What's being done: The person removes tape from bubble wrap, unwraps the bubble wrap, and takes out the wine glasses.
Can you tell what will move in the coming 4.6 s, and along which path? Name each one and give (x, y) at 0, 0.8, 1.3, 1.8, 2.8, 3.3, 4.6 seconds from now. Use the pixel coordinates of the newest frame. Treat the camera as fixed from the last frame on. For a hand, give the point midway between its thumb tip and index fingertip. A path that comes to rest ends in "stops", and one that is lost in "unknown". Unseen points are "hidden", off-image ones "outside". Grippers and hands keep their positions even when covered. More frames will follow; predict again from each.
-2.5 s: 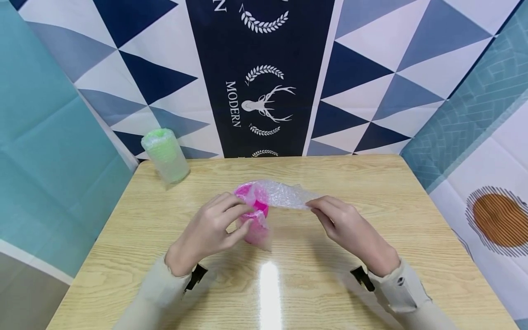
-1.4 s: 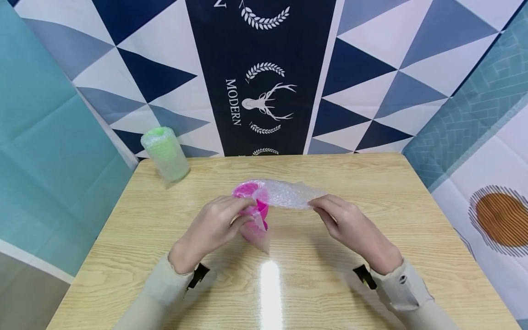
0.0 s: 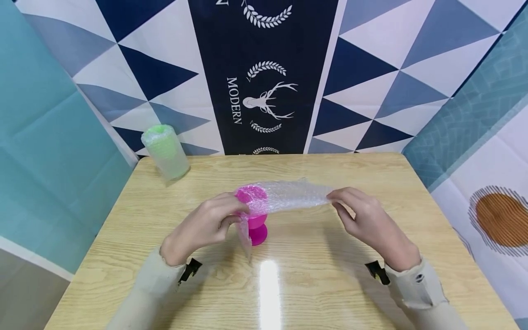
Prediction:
pink plastic wine glass: (255, 214) (268, 217) (271, 217) (270, 216) (267, 219) (267, 221) (266, 228)
clear bubble wrap sheet: (280, 197) (290, 201) (291, 201) (293, 199) stops
left hand: (253, 214) (269, 221) (272, 222) (272, 222) (263, 220) (261, 220) (262, 224)
right hand: (339, 202) (310, 207) (300, 214) (307, 210) (324, 205) (329, 202) (316, 203)

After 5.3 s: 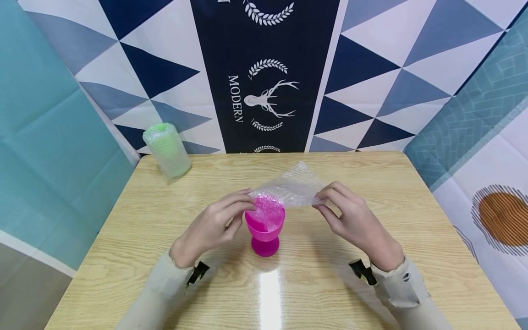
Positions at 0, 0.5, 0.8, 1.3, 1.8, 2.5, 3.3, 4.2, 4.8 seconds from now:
clear bubble wrap sheet: (288, 191) (286, 189) (283, 188) (278, 187) (280, 185) (279, 185) (273, 178) (274, 178) (279, 179)
left hand: (256, 209) (251, 202) (247, 198) (240, 196) (254, 201) (260, 206) (243, 190) (226, 181) (226, 179)
right hand: (324, 205) (328, 202) (329, 199) (329, 193) (325, 190) (324, 187) (323, 187) (341, 200) (362, 184)

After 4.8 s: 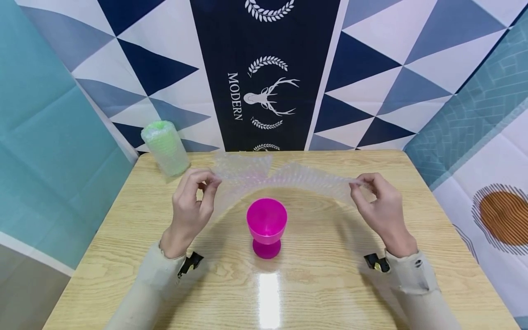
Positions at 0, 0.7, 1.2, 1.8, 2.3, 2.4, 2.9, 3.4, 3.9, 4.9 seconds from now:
clear bubble wrap sheet: (279, 178) (294, 177) (311, 171) (323, 164) (329, 176) (331, 178) (339, 192) (347, 200) (360, 202) (358, 201)
left hand: (225, 178) (228, 169) (234, 168) (260, 202) (267, 214) (268, 216) (266, 219) (275, 228) (277, 237) (279, 233)
right hand: (363, 183) (382, 166) (397, 155) (401, 159) (399, 174) (399, 177) (404, 192) (410, 200) (427, 204) (393, 206)

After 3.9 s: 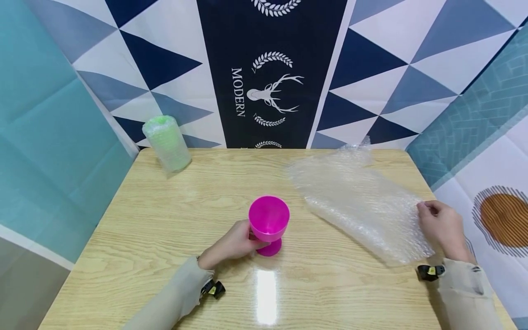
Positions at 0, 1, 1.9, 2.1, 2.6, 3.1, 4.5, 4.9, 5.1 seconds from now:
pink plastic wine glass: (268, 225) (270, 225) (271, 226) (271, 225) (270, 225) (271, 225) (267, 221) (263, 217) (259, 212)
clear bubble wrap sheet: (361, 201) (359, 201) (359, 197) (361, 197) (362, 208) stops
left hand: (279, 235) (281, 231) (283, 234) (282, 235) (282, 234) (282, 234) (278, 232) (274, 228) (269, 224)
right hand: (429, 205) (395, 206) (361, 216) (366, 210) (365, 217) (362, 229) stops

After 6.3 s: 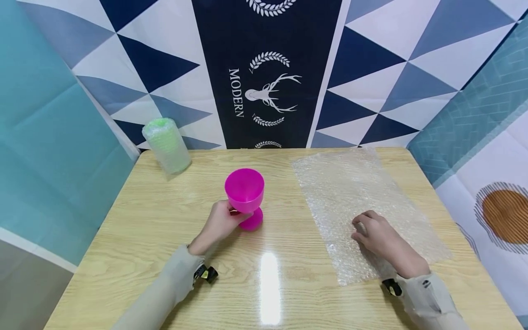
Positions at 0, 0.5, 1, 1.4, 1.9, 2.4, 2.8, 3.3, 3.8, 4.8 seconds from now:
pink plastic wine glass: (246, 198) (244, 194) (239, 188) (240, 188) (238, 185) (235, 181) (235, 179) (235, 176) (234, 172) (234, 164)
left hand: (259, 210) (256, 206) (253, 201) (253, 201) (251, 198) (248, 194) unknown

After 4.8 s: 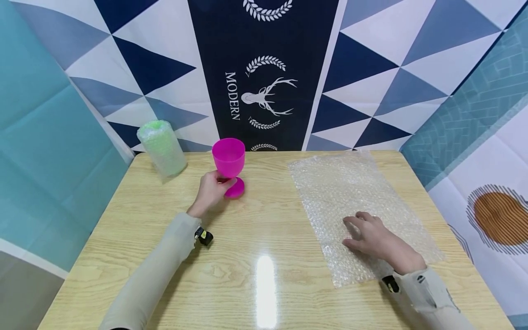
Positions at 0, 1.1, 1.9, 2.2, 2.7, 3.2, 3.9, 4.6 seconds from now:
pink plastic wine glass: (230, 167) (223, 161) (219, 156) (218, 155) (219, 153) (219, 151) (222, 146) (220, 142)
left hand: (242, 179) (236, 173) (233, 169) (232, 168) (233, 166) (233, 163) (235, 157) (236, 154)

